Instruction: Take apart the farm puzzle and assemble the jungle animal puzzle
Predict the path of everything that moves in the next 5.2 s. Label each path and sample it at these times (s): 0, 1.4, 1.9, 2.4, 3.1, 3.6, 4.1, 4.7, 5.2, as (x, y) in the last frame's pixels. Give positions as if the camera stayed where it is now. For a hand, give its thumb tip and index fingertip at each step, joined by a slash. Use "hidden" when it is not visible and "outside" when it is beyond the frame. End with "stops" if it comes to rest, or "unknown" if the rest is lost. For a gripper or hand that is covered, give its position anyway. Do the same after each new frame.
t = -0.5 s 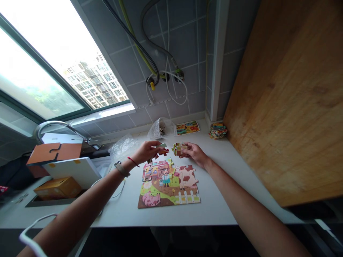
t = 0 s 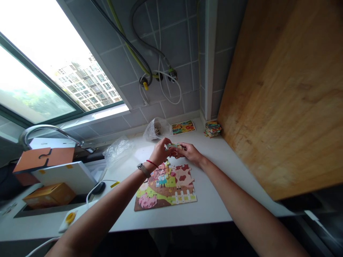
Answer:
red barn puzzle section: hidden (158, 166) (158, 166) (158, 161) (170, 154) (173, 149) hidden hidden hidden
left hand: (173, 148)/(170, 145) (158, 170)/(160, 157) (156, 171)/(155, 163) (158, 159)/(155, 159) (172, 152)/(166, 154) (175, 146)/(173, 144) (178, 146)/(176, 147) (163, 169)/(165, 155) (162, 161)/(159, 160)
right hand: (175, 149)/(173, 146) (174, 149)/(176, 144) (173, 151)/(176, 145) (173, 152)/(174, 146) (178, 156)/(172, 148) (175, 149)/(175, 142) (176, 152)/(175, 141) (175, 153)/(174, 143) (174, 158)/(173, 150)

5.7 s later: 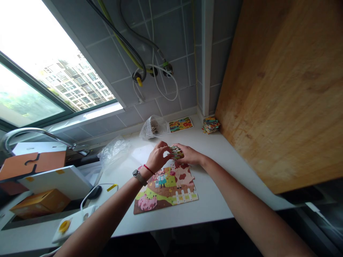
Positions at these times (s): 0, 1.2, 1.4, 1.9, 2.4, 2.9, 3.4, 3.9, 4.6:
bunch of pink and brown puzzle pieces: hidden (139, 175) (140, 180) (139, 180) (138, 189) (141, 191) (139, 193) (136, 194) (139, 204)
left hand: (174, 154)/(172, 153) (142, 173)/(138, 173) (143, 177)/(142, 172) (140, 185)/(140, 174) (138, 197)/(143, 185) (137, 206)/(143, 184) (137, 204)/(140, 187) (140, 205)/(134, 197) (136, 212)/(138, 203)

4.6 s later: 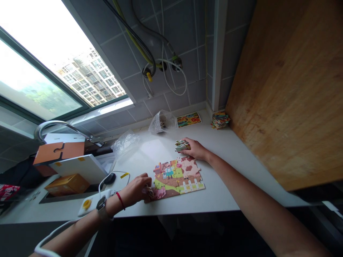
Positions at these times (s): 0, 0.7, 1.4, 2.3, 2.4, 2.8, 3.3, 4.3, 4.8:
assembled farm puzzle: (176, 178) (176, 178) (176, 178) (179, 177) (181, 178) (183, 172) stops
bunch of pink and brown puzzle pieces: (149, 191) (149, 196) (148, 194) (157, 187) (159, 185) (159, 183) (160, 181) (167, 185) (168, 185)
left hand: (146, 198)/(148, 190) (150, 204)/(150, 187) (149, 201)/(149, 186) (158, 193)/(160, 179) (159, 192)/(161, 178) (159, 190)/(160, 176) (160, 189)/(164, 174) (164, 196)/(159, 186) (165, 197)/(160, 186)

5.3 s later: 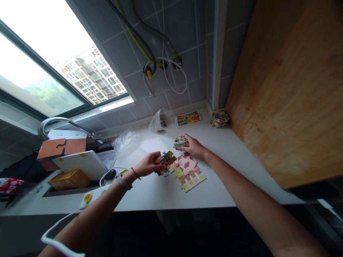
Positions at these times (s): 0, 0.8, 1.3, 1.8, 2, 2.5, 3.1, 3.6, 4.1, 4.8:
bunch of pink and brown puzzle pieces: (166, 160) (174, 144) (173, 148) (171, 147) (172, 147) hidden hidden hidden hidden hidden
left hand: (168, 168)/(159, 164) (175, 150)/(172, 147) (177, 154)/(174, 145) (177, 152)/(174, 147) (180, 152)/(176, 146) (178, 154)/(174, 136) (176, 149)/(172, 135) (175, 141)/(174, 135) (177, 141)/(176, 135) (176, 141)/(177, 136)
right hand: (179, 148)/(178, 138) (180, 139)/(182, 131) (177, 147)/(179, 140) (180, 142)/(183, 133) (179, 142)/(180, 135) (177, 152)/(176, 139) (174, 151)/(176, 139) (172, 151)/(172, 138) stops

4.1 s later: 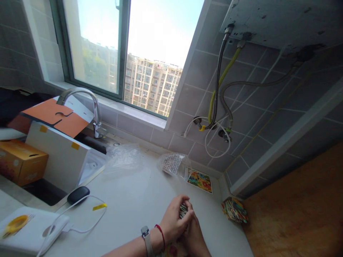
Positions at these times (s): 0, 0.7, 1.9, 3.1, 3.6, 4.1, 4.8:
stack of farm puzzle pieces: (184, 211) (186, 218) (203, 206) (204, 207) (196, 208) (189, 210) (190, 212)
assembled farm puzzle: (168, 249) (168, 249) outside (172, 241) (171, 244) stops
left hand: (191, 212)/(190, 200) (191, 213)/(193, 204) outside (183, 237)/(180, 207) (186, 227)/(183, 215) (186, 224)/(184, 206) (183, 222)/(185, 203)
right hand: (176, 220)/(180, 200) (177, 225)/(181, 202) (197, 205)/(209, 197) (196, 206)/(209, 196) (191, 213)/(200, 194) (191, 223)/(192, 196) (183, 217)/(191, 197)

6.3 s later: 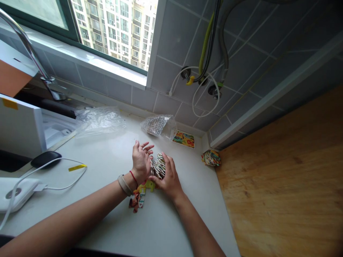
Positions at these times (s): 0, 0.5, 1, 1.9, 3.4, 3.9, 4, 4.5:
stack of farm puzzle pieces: (159, 166) (165, 162) (165, 166) (172, 162) (176, 160) stops
brown puzzle piece with blue back: hidden hidden hidden hidden (136, 194) (140, 186) (137, 188) (134, 187)
left hand: (136, 140)/(148, 142) (151, 142)/(159, 144) (165, 154)/(167, 150) (162, 153)/(165, 147) (134, 200)/(138, 194) (140, 184)/(139, 186) (140, 185)/(137, 188) (131, 194)/(138, 186)
right hand: (150, 175)/(161, 152) (162, 170)/(168, 150) (159, 174)/(168, 151) (164, 169)/(174, 153) stops

